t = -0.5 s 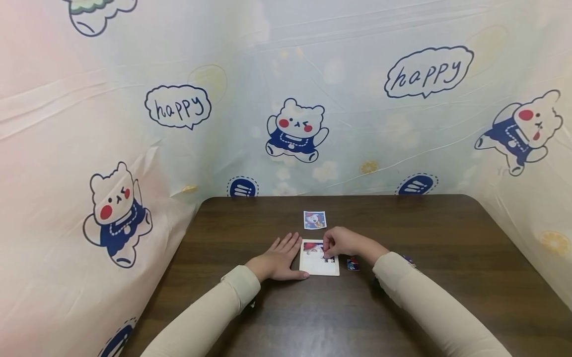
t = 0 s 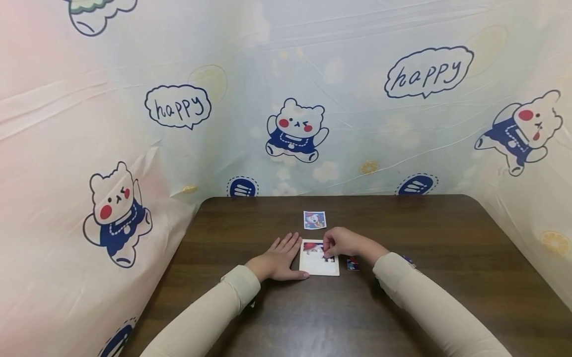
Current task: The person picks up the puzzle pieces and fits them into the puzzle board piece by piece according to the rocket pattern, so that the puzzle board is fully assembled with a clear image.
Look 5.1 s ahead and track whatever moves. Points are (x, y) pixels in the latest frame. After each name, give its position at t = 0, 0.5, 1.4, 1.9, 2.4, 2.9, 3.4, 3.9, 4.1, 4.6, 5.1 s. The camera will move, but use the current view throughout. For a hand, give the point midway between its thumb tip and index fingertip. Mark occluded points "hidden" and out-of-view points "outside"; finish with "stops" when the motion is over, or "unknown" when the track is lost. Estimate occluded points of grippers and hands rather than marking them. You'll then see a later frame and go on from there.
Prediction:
right hand: (317, 254) (319, 247) (351, 242) (376, 248) (384, 248) (370, 245) (353, 244) (345, 247) stops

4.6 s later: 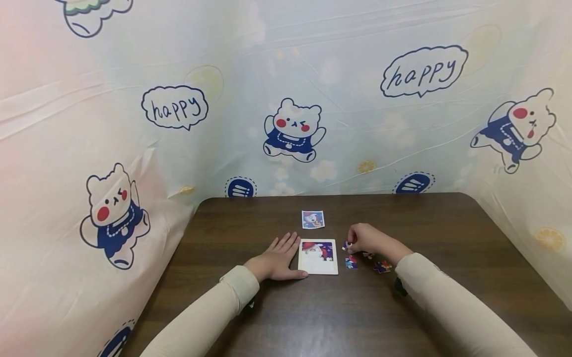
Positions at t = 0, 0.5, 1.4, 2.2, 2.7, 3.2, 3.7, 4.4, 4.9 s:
white and purple puzzle piece: (348, 246) (347, 246) (333, 246) (315, 252) (310, 254) stops
right hand: (341, 247) (340, 247) (324, 246) (306, 250) (301, 253) stops

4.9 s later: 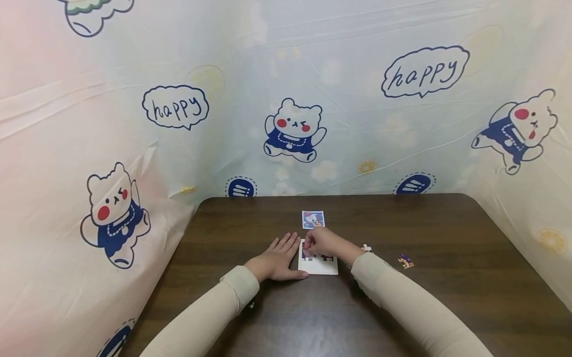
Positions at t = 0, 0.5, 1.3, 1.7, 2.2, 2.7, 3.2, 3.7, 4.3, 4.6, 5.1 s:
right hand: (298, 252) (298, 253) (311, 249) (325, 249) (345, 249) (361, 248) (381, 250) (392, 256) (395, 261) stops

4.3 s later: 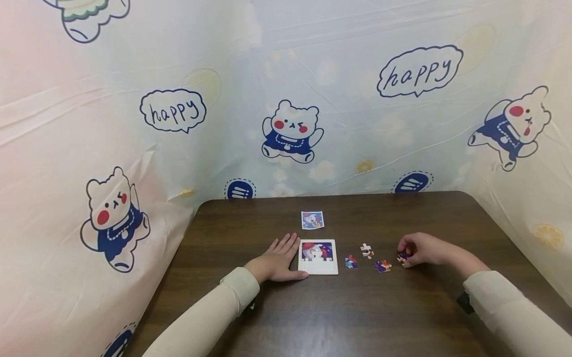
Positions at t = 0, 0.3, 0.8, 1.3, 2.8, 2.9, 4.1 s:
orange and purple corner puzzle piece: (404, 259) (403, 259) (402, 258) (400, 256) (375, 246) (371, 246) (345, 256)
right hand: (394, 259) (395, 261) (394, 260) (391, 258) (370, 241) (366, 241) (337, 251)

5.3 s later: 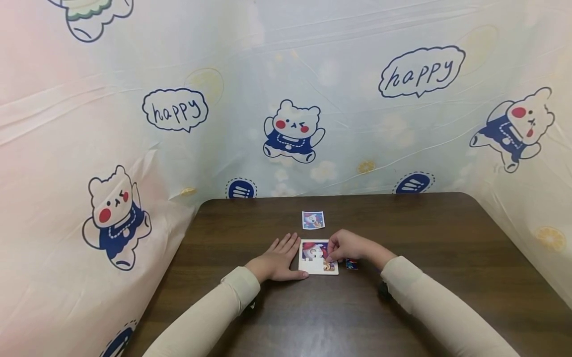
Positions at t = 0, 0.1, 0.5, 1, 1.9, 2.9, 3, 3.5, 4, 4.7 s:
right hand: (321, 259) (321, 259) (320, 260) (319, 261) (320, 260) (320, 255) (321, 253) (332, 251) (339, 256) (342, 263)

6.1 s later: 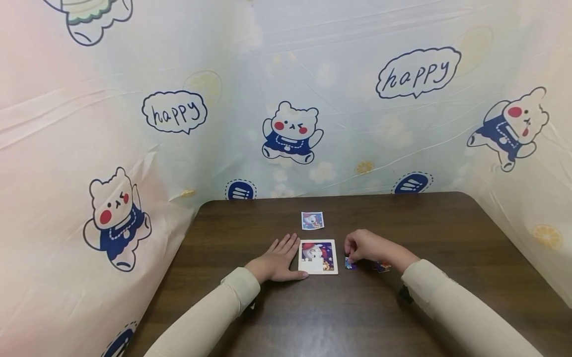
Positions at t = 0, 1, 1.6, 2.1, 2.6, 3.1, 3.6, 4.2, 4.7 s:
blue and red corner puzzle piece: (349, 263) (345, 259) (336, 261) (331, 261) (325, 262) (318, 262) (312, 262) (307, 264) (307, 265)
right hand: (340, 258) (336, 253) (328, 254) (323, 254) (316, 256) (310, 255) (304, 256) (298, 258) (297, 260)

